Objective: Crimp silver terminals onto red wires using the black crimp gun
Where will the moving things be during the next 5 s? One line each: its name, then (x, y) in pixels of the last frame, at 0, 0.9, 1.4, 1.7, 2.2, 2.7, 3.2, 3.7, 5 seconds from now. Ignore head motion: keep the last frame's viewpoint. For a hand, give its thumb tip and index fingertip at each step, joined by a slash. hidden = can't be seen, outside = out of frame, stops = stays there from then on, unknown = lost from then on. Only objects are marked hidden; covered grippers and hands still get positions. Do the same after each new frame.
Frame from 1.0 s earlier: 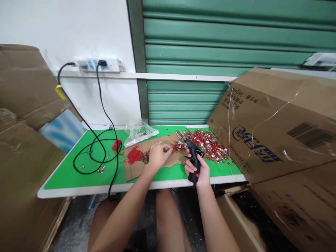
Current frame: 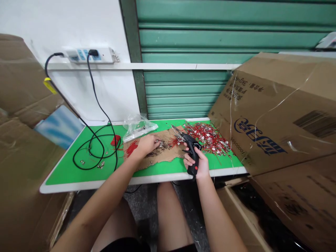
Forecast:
black crimp gun: (191, 148) (191, 147) (190, 147) (190, 147) (189, 147) (189, 147) (188, 146) (187, 146) (174, 154)
left hand: (160, 142)/(159, 144) (157, 146)/(157, 147) (149, 147)/(149, 148) (146, 151)/(148, 151) (148, 152)/(148, 152) (134, 150)/(135, 150) (134, 149)/(134, 150) (135, 148)/(135, 150) (139, 156)/(139, 157)
right hand: (192, 147)/(187, 141) (191, 147)/(186, 141) (191, 147)/(185, 143) (190, 147)/(185, 143) (190, 147)/(185, 144) (190, 147)/(185, 143) (189, 147)/(184, 142) (188, 147)/(182, 145) (168, 154)/(169, 163)

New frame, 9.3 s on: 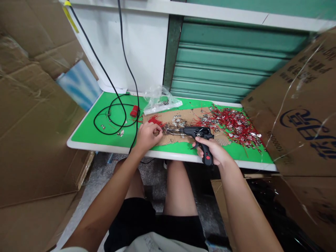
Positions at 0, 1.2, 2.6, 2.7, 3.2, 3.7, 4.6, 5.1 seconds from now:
black crimp gun: (202, 137) (210, 136) (218, 133) stops
left hand: (160, 131)/(160, 132) (160, 131)/(160, 133) (162, 131)/(162, 133) (168, 129)/(168, 131) (182, 121)/(182, 122) unknown
right hand: (194, 138)/(193, 145) (209, 136)/(202, 133) (219, 131)/(213, 126) (221, 131)/(216, 126) (224, 131)/(219, 126) (222, 131)/(216, 126) (220, 131)/(215, 126) (219, 131)/(214, 127)

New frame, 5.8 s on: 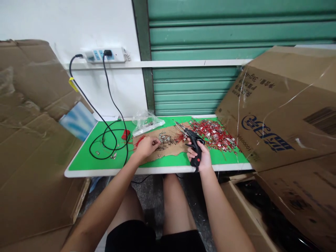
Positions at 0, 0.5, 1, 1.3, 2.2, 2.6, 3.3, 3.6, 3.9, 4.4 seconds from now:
black crimp gun: (194, 141) (195, 142) (193, 141) (193, 142) (193, 141) (193, 141) (186, 146) stops
left hand: (158, 143)/(160, 145) (156, 144)/(154, 144) (141, 144)/(142, 144) (141, 142)/(141, 144) (151, 146)/(153, 146) (151, 148)/(153, 148) (150, 150)/(152, 149) (150, 150)/(152, 145) (150, 151)/(150, 139) (150, 152)/(150, 140)
right hand: (195, 141)/(191, 137) (195, 141)/(191, 137) (194, 141)/(190, 138) (194, 141)/(190, 138) (194, 141)/(189, 138) (193, 141)/(189, 138) (182, 145)/(179, 148) (179, 146)/(178, 155) stops

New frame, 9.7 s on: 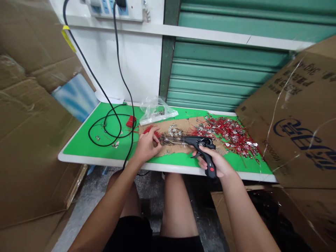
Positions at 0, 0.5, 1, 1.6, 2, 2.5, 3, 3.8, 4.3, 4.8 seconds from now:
black crimp gun: (203, 146) (205, 147) (201, 146) (200, 146) (200, 146) (200, 146) (200, 147) (199, 147) (207, 147) (210, 145)
right hand: (197, 146)/(193, 151) (200, 146)/(195, 151) (196, 145)/(191, 155) (194, 146)/(191, 155) (193, 146)/(191, 156) (193, 147)/(192, 156) (193, 147)/(190, 155) (192, 147)/(190, 155) (204, 144)/(197, 144) (211, 143)/(203, 143)

